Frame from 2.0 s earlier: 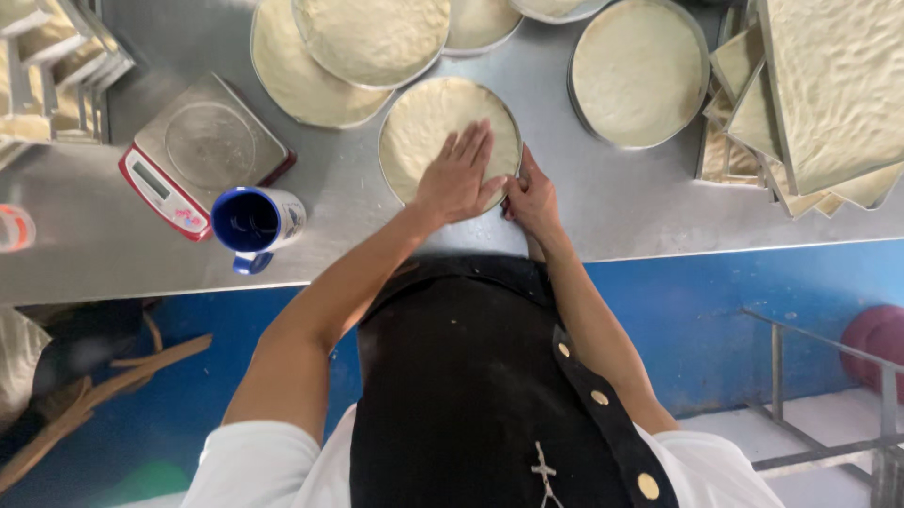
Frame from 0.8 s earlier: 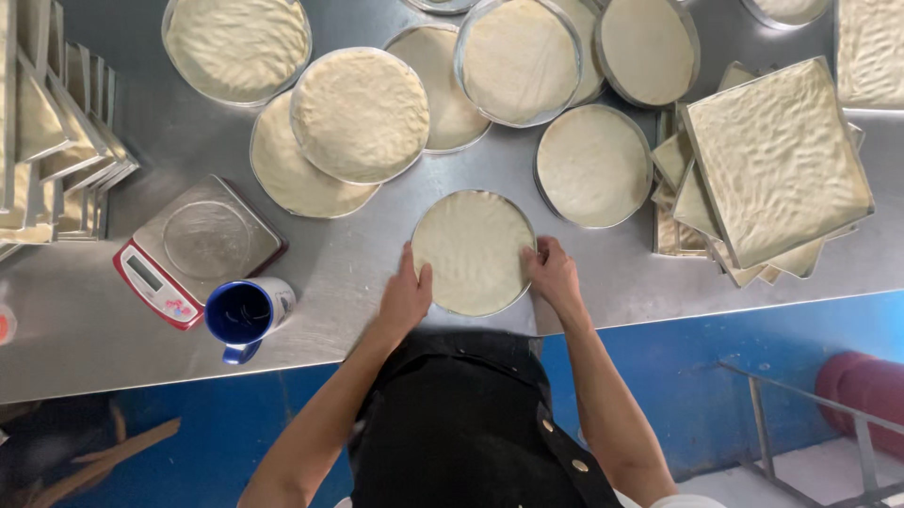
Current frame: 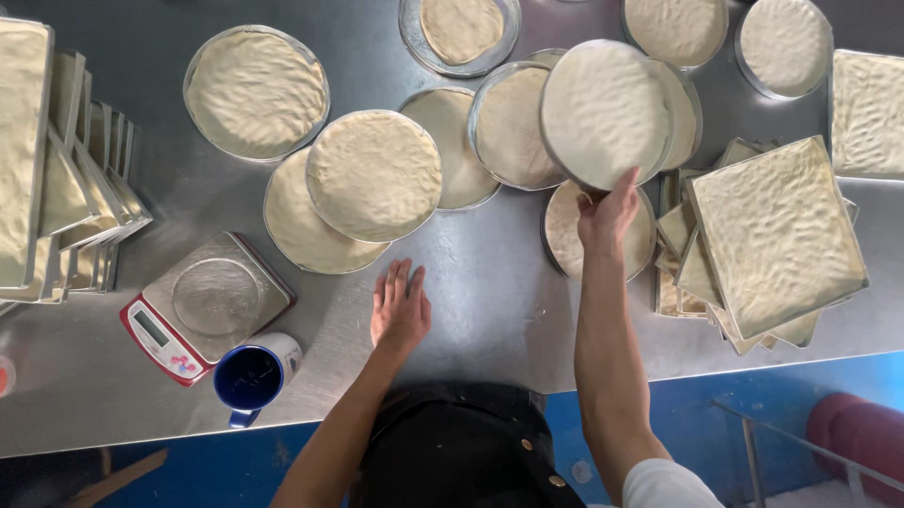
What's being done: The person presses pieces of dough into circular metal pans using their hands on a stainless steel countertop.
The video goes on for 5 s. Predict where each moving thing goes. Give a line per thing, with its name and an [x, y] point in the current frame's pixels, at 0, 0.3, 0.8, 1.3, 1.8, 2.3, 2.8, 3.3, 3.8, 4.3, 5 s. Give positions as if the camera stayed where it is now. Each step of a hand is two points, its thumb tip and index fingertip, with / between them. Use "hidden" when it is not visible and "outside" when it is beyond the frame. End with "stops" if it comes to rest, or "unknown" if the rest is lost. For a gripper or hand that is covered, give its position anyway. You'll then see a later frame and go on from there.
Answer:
round metal pan with dough: [606, 114] [627, 91] stops
round metal pan with dough: [517, 126] [517, 126] [517, 126] [539, 121] [499, 280] [487, 302] [484, 310] [487, 292] [493, 314] [499, 312] [496, 299]
left hand: [424, 297]/[420, 270] [425, 293]/[422, 260] [425, 293]/[419, 260] [427, 300]/[421, 268] [419, 295]/[411, 270] [433, 301]/[433, 272] [419, 294]/[429, 265] [426, 303]/[429, 274] [434, 297]/[442, 280] [436, 309]/[444, 287] [435, 282]/[436, 293]
right hand: [631, 178]/[604, 177] [543, 166]/[529, 165] [606, 17]/[598, 33] [532, 71]/[531, 66] [463, 228]/[458, 229] [448, 364]/[455, 321] [428, 322]/[427, 288] [446, 296]/[446, 263] [442, 313]/[446, 282] [452, 299]/[460, 276] [436, 289]/[443, 259]

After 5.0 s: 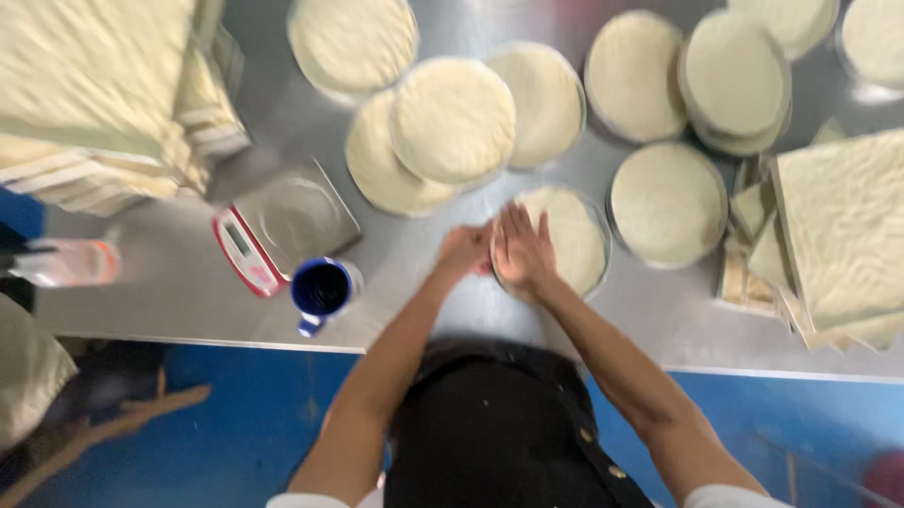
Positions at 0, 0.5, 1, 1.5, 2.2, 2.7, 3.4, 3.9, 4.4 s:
round metal pan with dough: [551, 243] [546, 262] [544, 265] [546, 249] [536, 262] [531, 270] [537, 269] [538, 261] [544, 265]
left hand: [493, 226]/[490, 240] [499, 240]/[503, 232] [493, 246]/[499, 243] [490, 221]/[497, 211] [477, 243]/[487, 219] [485, 244]/[496, 222] [484, 247]/[497, 225] [488, 250]/[498, 226] [495, 246]/[504, 227]
right hand: [494, 230]/[503, 206] [487, 274]/[492, 244] [500, 250]/[510, 227] [489, 261]/[492, 235] [524, 250]/[554, 223] [527, 250]/[535, 226] [519, 248]/[530, 226] [502, 252]/[516, 222] [516, 237]/[530, 214]

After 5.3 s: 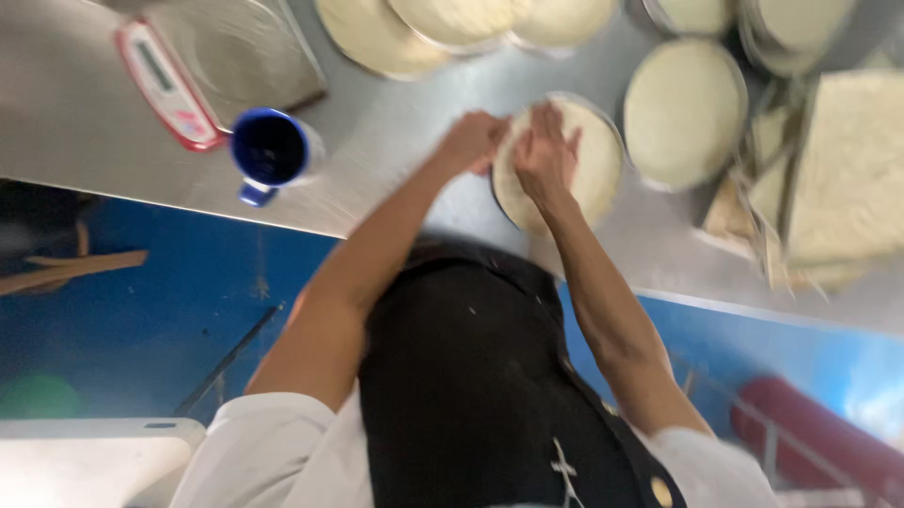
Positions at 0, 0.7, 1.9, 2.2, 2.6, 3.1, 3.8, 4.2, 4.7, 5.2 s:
round metal pan with dough: [557, 164] [544, 185] [546, 191] [531, 172] [664, 36] [720, 34] stops
round metal pan with dimpled dough: hidden hidden outside outside outside outside [530, 133] [530, 156] [535, 147] [535, 144]
left hand: [509, 137]/[506, 147] [514, 140]/[524, 144] [516, 148]/[505, 146] [511, 117]/[504, 118] [498, 73]/[487, 89] [487, 66]/[485, 72] [481, 83]/[481, 70] [481, 106]/[488, 97] stops
right hand: [526, 133]/[538, 109] [530, 149]/[549, 123] [583, 136]/[590, 134] [609, 105]/[607, 116] [738, 36]/[745, 26] outside [596, 169]/[591, 177] [464, 174]/[480, 134] [499, 118]/[512, 88] [483, 130]/[493, 95]

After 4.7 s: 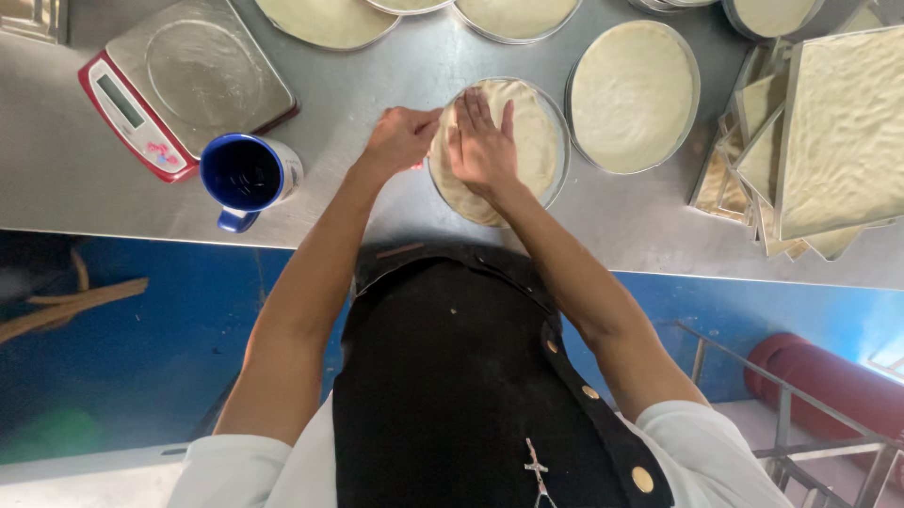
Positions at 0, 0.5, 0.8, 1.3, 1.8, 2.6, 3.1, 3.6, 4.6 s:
round metal pan with dimpled dough: [497, 151] [498, 148] [501, 145] [497, 162] [497, 159] [492, 159] [490, 170] [495, 162] [502, 174]
left hand: [433, 122]/[445, 113] [433, 124]/[441, 116] [438, 133]/[441, 119] [441, 132]/[452, 112] [441, 130]/[452, 107] [437, 139]/[450, 109] [431, 141]/[447, 113] [433, 140]/[446, 109] [447, 142]/[459, 121]
right hand: [452, 132]/[462, 99] [439, 145]/[444, 109] [455, 163]/[460, 123] [476, 171]/[497, 131] [452, 151]/[464, 112] [490, 147]/[510, 114] [468, 144]/[478, 111] [449, 152]/[458, 116] [497, 147]/[523, 115]

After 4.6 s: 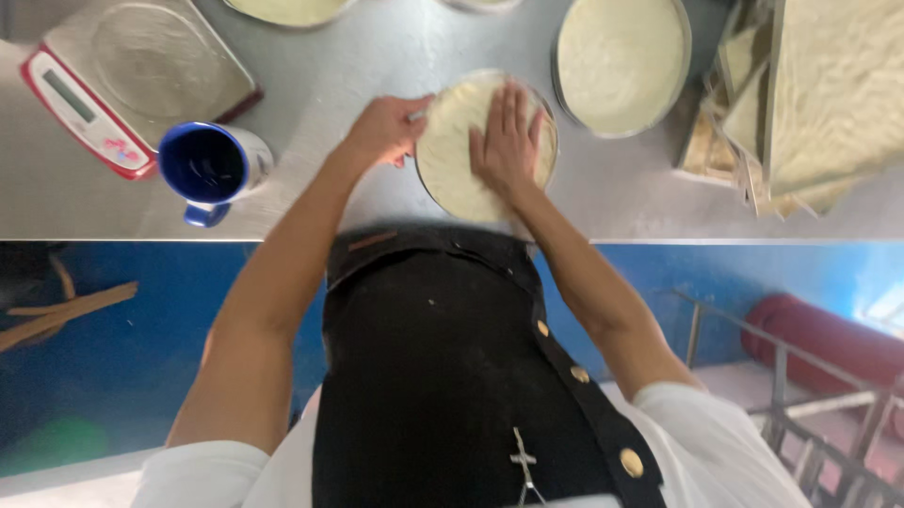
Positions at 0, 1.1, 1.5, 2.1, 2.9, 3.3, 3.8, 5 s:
round metal pan with dimpled dough: [486, 147] [485, 140] [474, 128] [473, 145] [468, 127] [470, 121] [476, 136] outside
left hand: [424, 115]/[436, 91] [419, 124]/[432, 98] [416, 111]/[421, 79] [415, 117]/[426, 83] [410, 103]/[419, 75] [408, 100]/[415, 72] [415, 97]/[408, 100] outside
right hand: [479, 118]/[504, 81] [448, 103]/[469, 65] [444, 139]/[454, 96] [433, 112]/[448, 71] [432, 106]/[441, 67] [442, 98]/[455, 63] [459, 135]/[474, 90] outside

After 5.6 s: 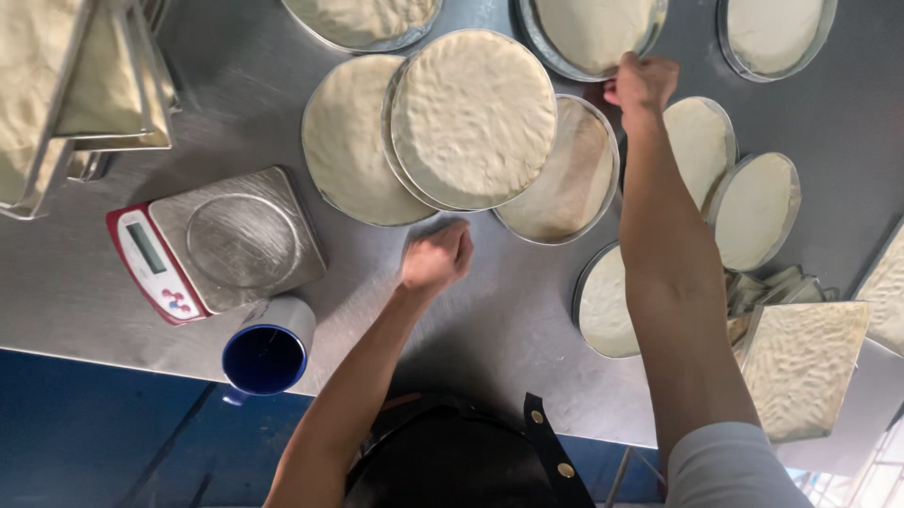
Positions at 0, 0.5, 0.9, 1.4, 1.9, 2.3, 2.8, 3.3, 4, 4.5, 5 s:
round metal pan with smooth dough: [593, 28] [539, 308] [488, 363] [477, 377] [475, 368] [465, 372] [486, 398] [493, 398] [501, 391] [506, 371] [517, 431]
left hand: [462, 232]/[463, 225] [467, 218]/[464, 222] [429, 306]/[429, 290] [414, 319]/[436, 300] [426, 292]/[426, 299] [422, 328]/[433, 306] [442, 320]/[451, 309] [437, 348]/[444, 310] [446, 336]/[457, 309] [445, 340]/[459, 308] [497, 439]/[500, 397]
right hand: [629, 55]/[623, 66] [573, 346]/[573, 344] [511, 395]/[523, 370] [426, 368]/[426, 329] [423, 341]/[433, 300] [438, 358]/[457, 320] [425, 354]/[442, 314] [454, 351]/[473, 317] [444, 349]/[459, 308] [463, 325]/[474, 287] [452, 369]/[461, 342]

